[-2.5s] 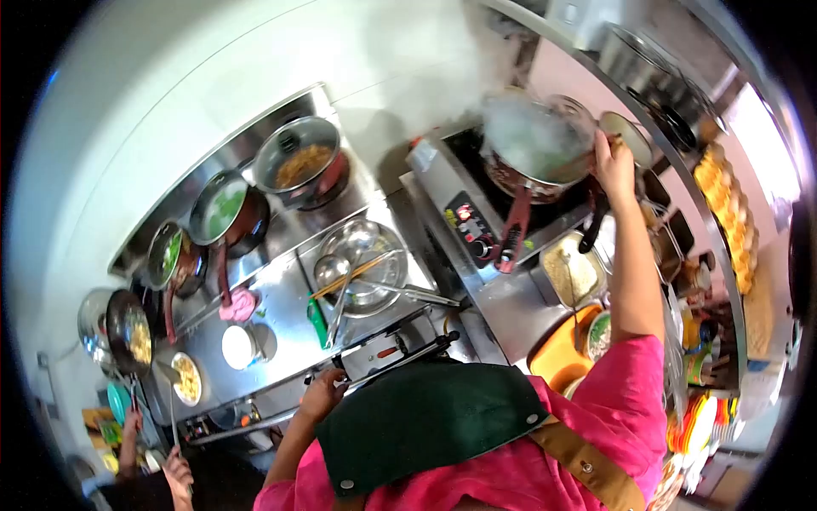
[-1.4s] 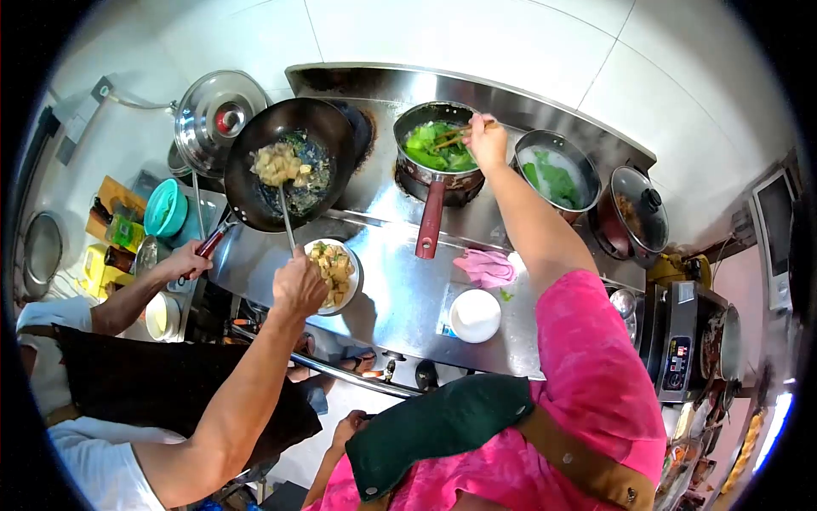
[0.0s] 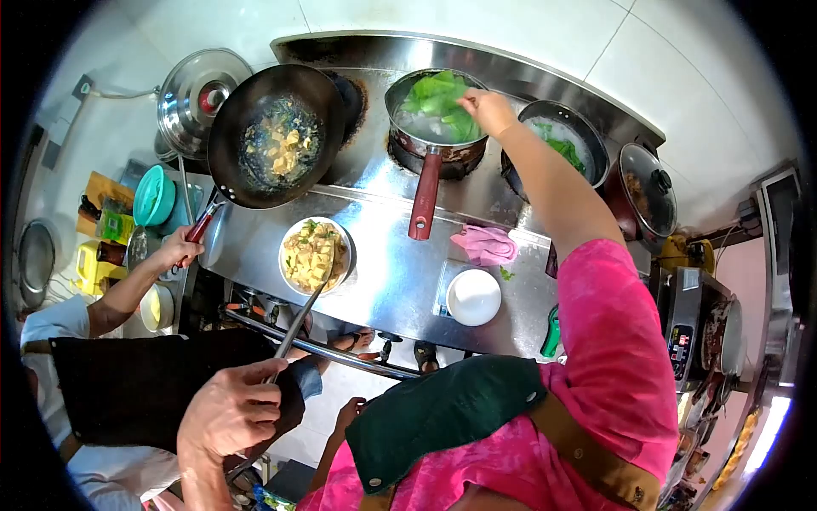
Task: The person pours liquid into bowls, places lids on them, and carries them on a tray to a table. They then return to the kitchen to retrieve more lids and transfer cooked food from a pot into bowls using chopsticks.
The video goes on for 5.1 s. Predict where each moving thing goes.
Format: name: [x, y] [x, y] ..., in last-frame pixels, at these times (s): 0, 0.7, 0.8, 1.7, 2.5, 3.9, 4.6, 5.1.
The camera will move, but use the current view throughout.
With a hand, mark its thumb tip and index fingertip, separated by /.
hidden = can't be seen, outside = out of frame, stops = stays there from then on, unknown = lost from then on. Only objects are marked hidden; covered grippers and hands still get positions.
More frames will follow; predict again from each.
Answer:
pair of wooden chopsticks: [457, 105] [436, 122] [444, 109] [450, 117] [433, 94] [533, 101] [570, 102] [599, 230]
left hand: [333, 418]/[346, 402] [290, 435]/[301, 410] [286, 432]/[293, 419] [275, 150]/[257, 154] [234, 227]/[244, 220] [323, 351]/[308, 355] [368, 429]/[381, 396] [462, 374]/[462, 372]
right hand: [458, 98]/[467, 100] [435, 125]/[440, 124] [445, 120]/[450, 118] [466, 89]/[462, 99] [447, 89]/[446, 98] [560, 99]/[556, 104] [605, 110]/[597, 112] [635, 353]/[639, 349]

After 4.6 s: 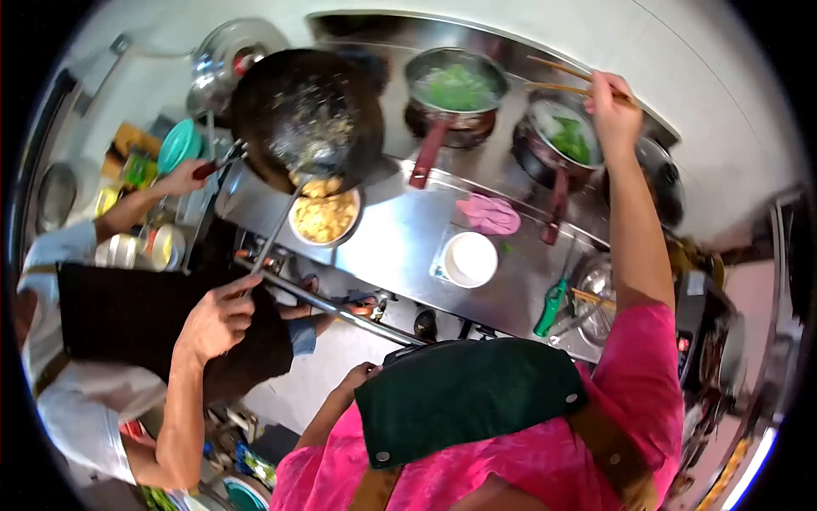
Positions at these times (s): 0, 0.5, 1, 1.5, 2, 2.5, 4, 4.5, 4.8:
pair of wooden chopsticks: [574, 80] [600, 210] [600, 303] stops
left hand: [340, 362]/[359, 331] [447, 333]/[449, 333] [453, 345]/[449, 339] [532, 363]/[535, 356] [569, 412]/[574, 407] [564, 467]/[569, 460] [554, 454]/[561, 447] [557, 461]/[564, 454] [549, 453]/[556, 446]
right hand: [596, 77]/[591, 81] [629, 342]/[634, 339] [594, 351]/[607, 335] [616, 469]/[618, 467] outside outside outside outside outside

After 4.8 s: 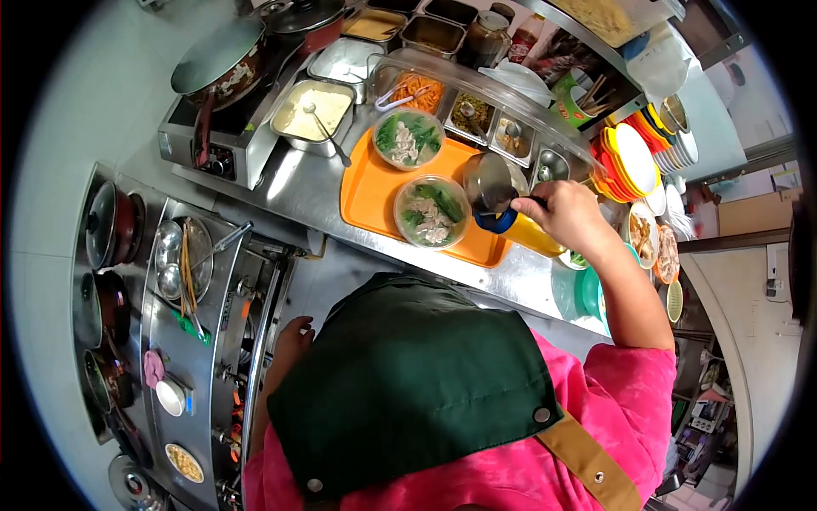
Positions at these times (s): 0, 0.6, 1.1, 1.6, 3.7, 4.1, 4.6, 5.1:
oil jug with blue top: [520, 224] [506, 172] [487, 142] [527, 108] [539, 73] stops
left hand: [312, 333]/[309, 320] [309, 345]/[306, 334] [312, 358]/[305, 344] [337, 274]/[334, 259] [548, 96]/[548, 92] [539, 93]/[519, 76] [240, 311]/[234, 293] [61, 340]/[58, 315]
right hand: [519, 206]/[543, 211] [529, 135]/[545, 160] [469, 114]/[501, 118] [578, 77]/[574, 105] [584, 112]/[570, 87] [567, 115]/[569, 98] [492, 244]/[496, 238] [593, 267]/[627, 247]

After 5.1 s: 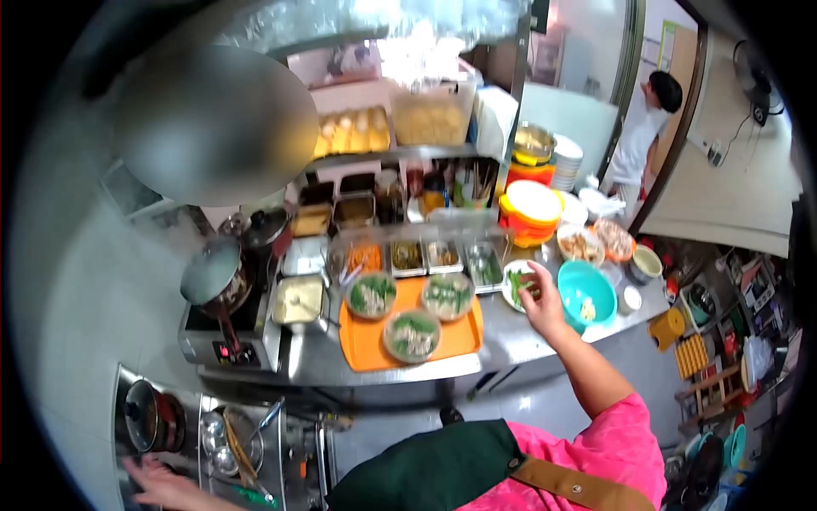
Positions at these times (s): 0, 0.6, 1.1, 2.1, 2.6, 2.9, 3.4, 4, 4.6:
clear round plastic lid: hidden hidden hidden hidden outside outside [447, 204] [420, 332] [396, 344]
clear round plastic lid: hidden hidden hidden hidden outside outside [447, 204] [421, 334] [394, 346]
clear round plastic lid: hidden hidden hidden hidden outside outside [447, 204] [421, 334] [394, 346]
left hand: [132, 475]/[126, 458] [185, 504]/[185, 500] [235, 444]/[230, 449] [420, 204]/[413, 180] [498, 112]/[495, 93] [514, 37]/[511, 36] [430, 219]/[412, 205] [402, 338]/[404, 331] [361, 358]/[364, 358]
right hand: [520, 292]/[531, 263] [525, 3]/outside outside outside outside outside [479, 212]/[481, 191] [447, 324]/[450, 315] [432, 341]/[438, 330]

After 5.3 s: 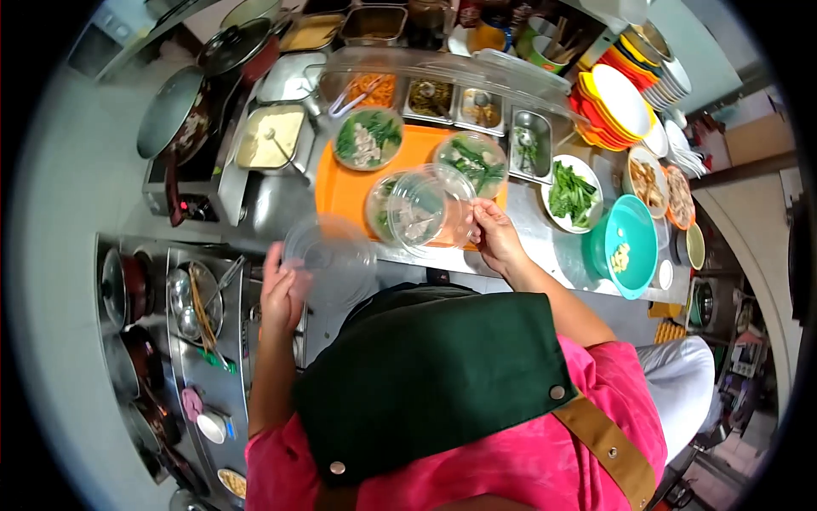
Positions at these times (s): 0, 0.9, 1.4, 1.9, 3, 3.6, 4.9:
clear round plastic lid: [430, 208] [403, 205] [404, 209] [397, 208] stops
clear round plastic lid: [328, 261] [367, 261] [365, 264] [359, 278] [355, 282] [401, 240] [465, 167]
clear round plastic lid: [328, 261] [368, 260] [365, 263] [359, 277] [354, 282] [400, 242] [403, 203]
left hand: [289, 271]/[286, 248] [358, 200]/[357, 191] [366, 206]/[371, 202] [371, 225]/[370, 232] [361, 225]/[358, 228] [358, 194]/[358, 190] [428, 162]/[429, 163]
right hand: [477, 207]/[471, 205] [455, 202]/[456, 189] [427, 237]/[431, 195] [411, 251]/[387, 185] [401, 245]/[404, 176] [448, 239]/[450, 230] [459, 200]/[461, 136]

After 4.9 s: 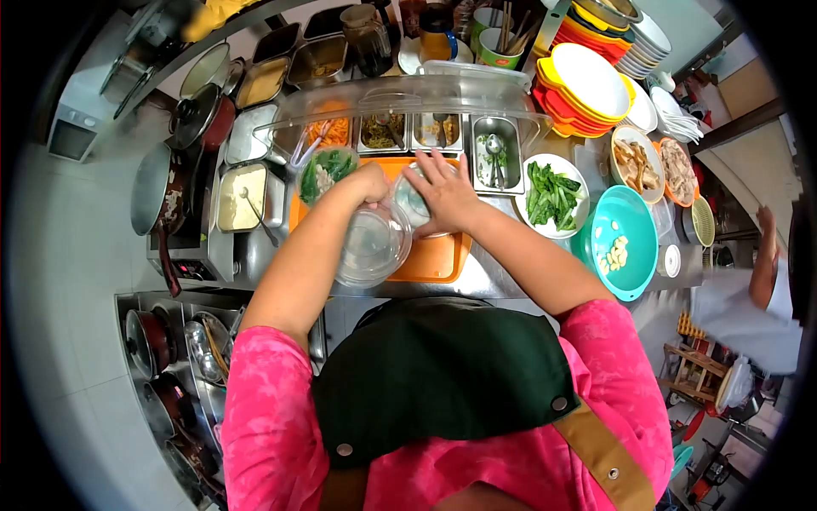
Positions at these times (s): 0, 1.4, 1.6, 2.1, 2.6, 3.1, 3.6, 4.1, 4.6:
clear round plastic lid: [370, 243] [330, 179] [329, 179] [327, 184] [338, 188] [327, 181] stops
left hand: [387, 197]/[389, 197] [294, 186]/[294, 184] [300, 182]/[296, 171] [322, 224]/[326, 159] [342, 216]/[341, 155] [335, 214]/[309, 181] [328, 218]/[299, 202] [321, 183]/[299, 175] [306, 237]/[298, 238]
right hand: [419, 234]/[410, 168] [357, 156]/[357, 152] [357, 158]/[351, 148] [359, 188]/[344, 152] [367, 196]/[356, 160] [359, 199]/[344, 147] [357, 197]/[343, 147] [357, 197]/[338, 150] [454, 249]/[467, 236]

